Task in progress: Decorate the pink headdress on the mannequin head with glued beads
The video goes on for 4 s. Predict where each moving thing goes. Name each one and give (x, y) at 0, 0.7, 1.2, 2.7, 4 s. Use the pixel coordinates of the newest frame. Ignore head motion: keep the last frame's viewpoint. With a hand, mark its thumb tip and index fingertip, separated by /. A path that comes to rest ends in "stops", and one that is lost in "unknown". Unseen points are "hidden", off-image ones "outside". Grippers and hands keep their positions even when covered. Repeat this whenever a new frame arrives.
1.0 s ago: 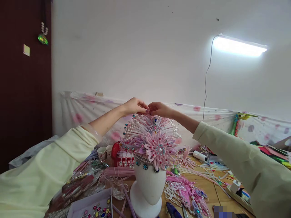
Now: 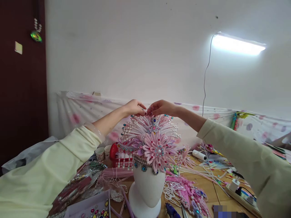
left hand: (145, 116)/(148, 113) (149, 117)/(151, 115) (148, 116)/(150, 117) (134, 105)/(139, 105) (140, 115)/(140, 115)
right hand: (150, 115)/(148, 113) (149, 112)/(149, 107) (153, 128)/(152, 119) (144, 119)/(142, 118) (144, 126)/(145, 121)

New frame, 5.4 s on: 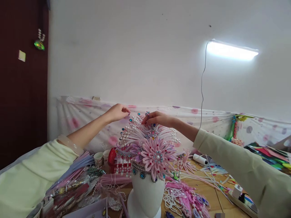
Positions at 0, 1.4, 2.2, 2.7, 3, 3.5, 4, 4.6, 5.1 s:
left hand: (130, 115)/(133, 115) (133, 125)/(135, 122) (137, 117)/(141, 117) (143, 119)/(141, 114) (150, 124)/(151, 118) (151, 122)/(155, 118) (151, 113)/(147, 118) (147, 112)/(142, 118) (154, 112)/(157, 113)
right hand: (145, 125)/(143, 125) (141, 127)/(140, 127) (143, 126)/(140, 125) (146, 126)/(144, 126) (146, 128)/(146, 127) (144, 126)/(149, 128) (147, 121)/(145, 122) (156, 113)/(157, 115) (156, 112)/(156, 115)

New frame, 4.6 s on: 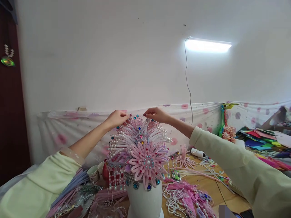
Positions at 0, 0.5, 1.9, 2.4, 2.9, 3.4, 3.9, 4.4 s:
left hand: (133, 115)/(130, 122) (141, 115)/(145, 115) (140, 115)/(147, 116) (146, 124)/(147, 123) (146, 128)/(147, 127) (143, 126)/(149, 115) (149, 123)/(149, 120) (150, 124)/(150, 118)
right hand: (144, 115)/(145, 117) (144, 114)/(145, 117) (144, 121)/(146, 119) (147, 120)/(147, 119) (151, 120)/(151, 120) (150, 123)/(150, 122) (149, 115)/(149, 116) (154, 116)/(151, 118)

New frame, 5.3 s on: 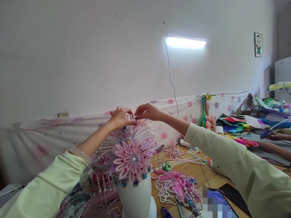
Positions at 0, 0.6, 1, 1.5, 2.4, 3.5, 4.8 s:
left hand: (135, 123)/(133, 117) (136, 123)/(137, 123) (134, 123)/(134, 122) (132, 123)/(135, 123) (132, 123)/(133, 123) (134, 125)/(133, 127) (100, 100)/(103, 110)
right hand: (137, 118)/(136, 117) (135, 116)/(135, 114) (139, 117)/(139, 117) (136, 118)/(136, 117) (135, 118)/(135, 117) (134, 123)/(132, 124) (147, 91)/(153, 103)

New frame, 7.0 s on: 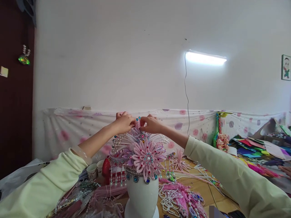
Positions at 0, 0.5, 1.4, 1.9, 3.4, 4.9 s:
left hand: (132, 125)/(134, 128) (127, 124)/(132, 127) (133, 124)/(135, 120) (131, 124)/(135, 123) (126, 116)/(127, 116) (127, 169)/(131, 175)
right hand: (141, 128)/(140, 127) (138, 131)/(136, 131) (138, 130)/(137, 131) (139, 131)/(138, 131) (149, 111)/(149, 115) (150, 196)/(150, 172)

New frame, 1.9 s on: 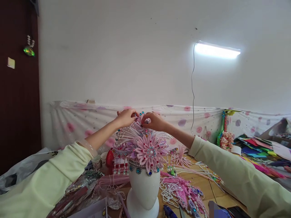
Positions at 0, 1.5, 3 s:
left hand: (135, 118)/(139, 117) (130, 110)/(131, 110) (130, 161)/(134, 168)
right hand: (143, 126)/(142, 125) (153, 106)/(153, 109) (153, 188)/(152, 166)

